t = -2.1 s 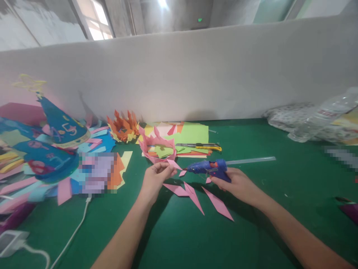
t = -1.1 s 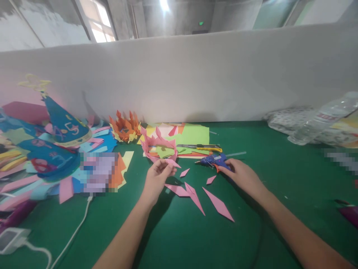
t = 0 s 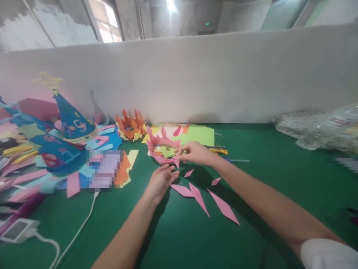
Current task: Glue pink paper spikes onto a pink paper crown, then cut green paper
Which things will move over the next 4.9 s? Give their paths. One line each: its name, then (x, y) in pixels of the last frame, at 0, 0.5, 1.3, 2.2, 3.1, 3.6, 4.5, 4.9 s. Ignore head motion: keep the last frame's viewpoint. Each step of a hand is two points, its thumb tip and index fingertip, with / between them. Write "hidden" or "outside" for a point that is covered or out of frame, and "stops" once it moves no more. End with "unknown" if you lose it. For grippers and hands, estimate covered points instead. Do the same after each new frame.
small pink paper spike: (177, 161) (178, 153) (174, 146) (170, 152) (169, 154) stops
left hand: (173, 171)/(169, 165) (168, 163)/(168, 163) stops
right hand: (177, 158)/(178, 160) (177, 149)/(179, 152) (174, 144)/(175, 147) (172, 151)/(173, 153) (173, 153)/(173, 156) stops

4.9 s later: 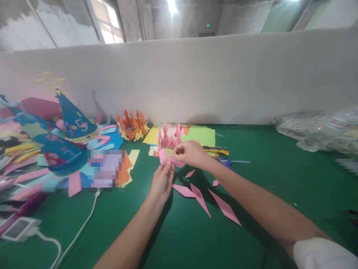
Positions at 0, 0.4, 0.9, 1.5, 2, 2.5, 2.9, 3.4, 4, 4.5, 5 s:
blue hot glue gun: (224, 163) (224, 163) (224, 163) (224, 165) (236, 151) (230, 157) (220, 166) (217, 168) (215, 168) stops
long pink paper spike: (184, 191) (184, 191) (184, 191) (184, 191) (190, 192) (186, 185) (179, 171) stops
left hand: (170, 162)/(169, 161) (169, 162)/(169, 162) (170, 162)/(169, 163) (173, 171)/(169, 167) (187, 191)/(194, 189) (189, 180)/(186, 179) (180, 166)/(178, 164) stops
right hand: (175, 154)/(175, 159) (173, 155)/(171, 156) (209, 153)/(207, 152) (227, 175)/(233, 175) (237, 162)/(236, 159) (229, 167)/(234, 175) (219, 177)/(221, 181) (216, 178)/(215, 180) stops

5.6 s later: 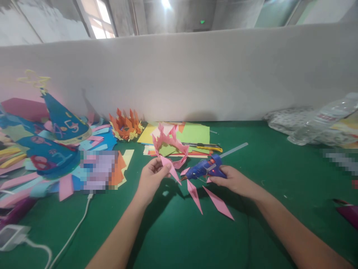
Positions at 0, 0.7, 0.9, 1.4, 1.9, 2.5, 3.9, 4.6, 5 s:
blue hot glue gun: (206, 167) (213, 156) (214, 156) (213, 157) stops
long pink paper spike: (171, 169) (159, 158) (150, 149) (159, 146) (165, 143) (157, 150) stops
left hand: (171, 164)/(169, 163) (157, 155)/(156, 154) (150, 146)/(149, 146) (161, 145)/(166, 147) (150, 149)/(154, 148) (161, 161)/(160, 161) (160, 158)/(160, 160) stops
right hand: (208, 177)/(208, 179) (218, 163)/(217, 161) (220, 160)/(221, 162) (195, 153)/(194, 149) (164, 144)/(171, 151) (159, 148)/(168, 154) (158, 148)/(166, 154) stops

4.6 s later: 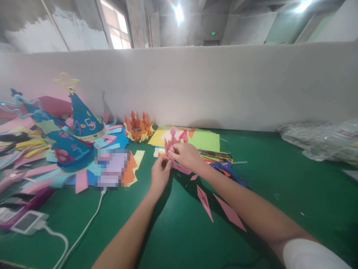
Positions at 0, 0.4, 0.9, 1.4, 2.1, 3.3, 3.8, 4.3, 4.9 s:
small pink paper spike: (194, 177) (194, 177) (194, 177) (194, 177) (194, 177) hidden hidden (197, 179) (201, 183)
left hand: (171, 160)/(171, 162) (171, 160)/(171, 163) (171, 161)/(171, 162) (172, 161)/(172, 162) (171, 163)/(170, 163) (165, 159)/(164, 159) (180, 170)/(181, 164) (184, 174)/(187, 173) (203, 181)/(199, 182)
right hand: (172, 151)/(176, 156) (171, 150)/(176, 157) (169, 154)/(176, 158) (170, 158)/(179, 160) (170, 159)/(172, 160) (164, 159)/(168, 156) (199, 171)/(196, 172) (204, 179)/(201, 182) (215, 178)/(215, 176)

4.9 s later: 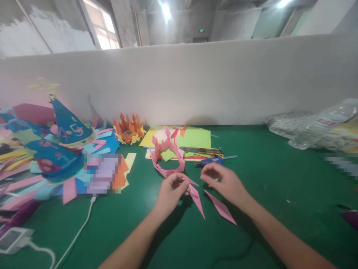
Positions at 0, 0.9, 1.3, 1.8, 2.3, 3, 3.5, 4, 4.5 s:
blue hot glue gun: (213, 161) (216, 161) (212, 168) (210, 169) (210, 169) (211, 170) (215, 160) (222, 159) hidden
small pink paper spike: (191, 182) (181, 176) (180, 177) (180, 177) (180, 177) (179, 176) (168, 168) (159, 162) (172, 171)
left hand: (191, 180)/(188, 181) (177, 171)/(177, 168) (176, 172)/(178, 168) (177, 172)/(179, 168) (176, 172)/(178, 168) (176, 170)/(175, 166) (164, 162)/(163, 157) (156, 159)/(155, 153) (169, 167)/(168, 163)
right hand: (204, 175)/(204, 173) (220, 177)/(219, 176) (215, 183)/(216, 186) (213, 183)/(218, 187) (214, 183)/(218, 186) (214, 184)/(220, 188) (217, 168)/(217, 171) (224, 162)/(228, 169) (203, 164)/(199, 165)

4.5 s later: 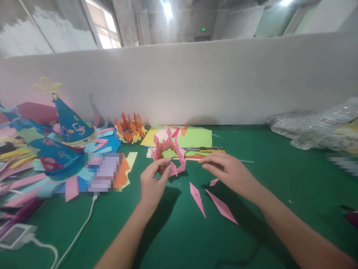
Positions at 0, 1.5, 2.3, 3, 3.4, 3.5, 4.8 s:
small pink paper spike: (174, 170) (182, 148) (177, 159) (175, 160) (173, 160) stops
right hand: (205, 164)/(200, 165) (182, 145)/(182, 148) (177, 153)/(177, 156) (175, 155)/(176, 158) (175, 162)/(173, 158) (175, 164)/(171, 158) (177, 164)/(169, 154)

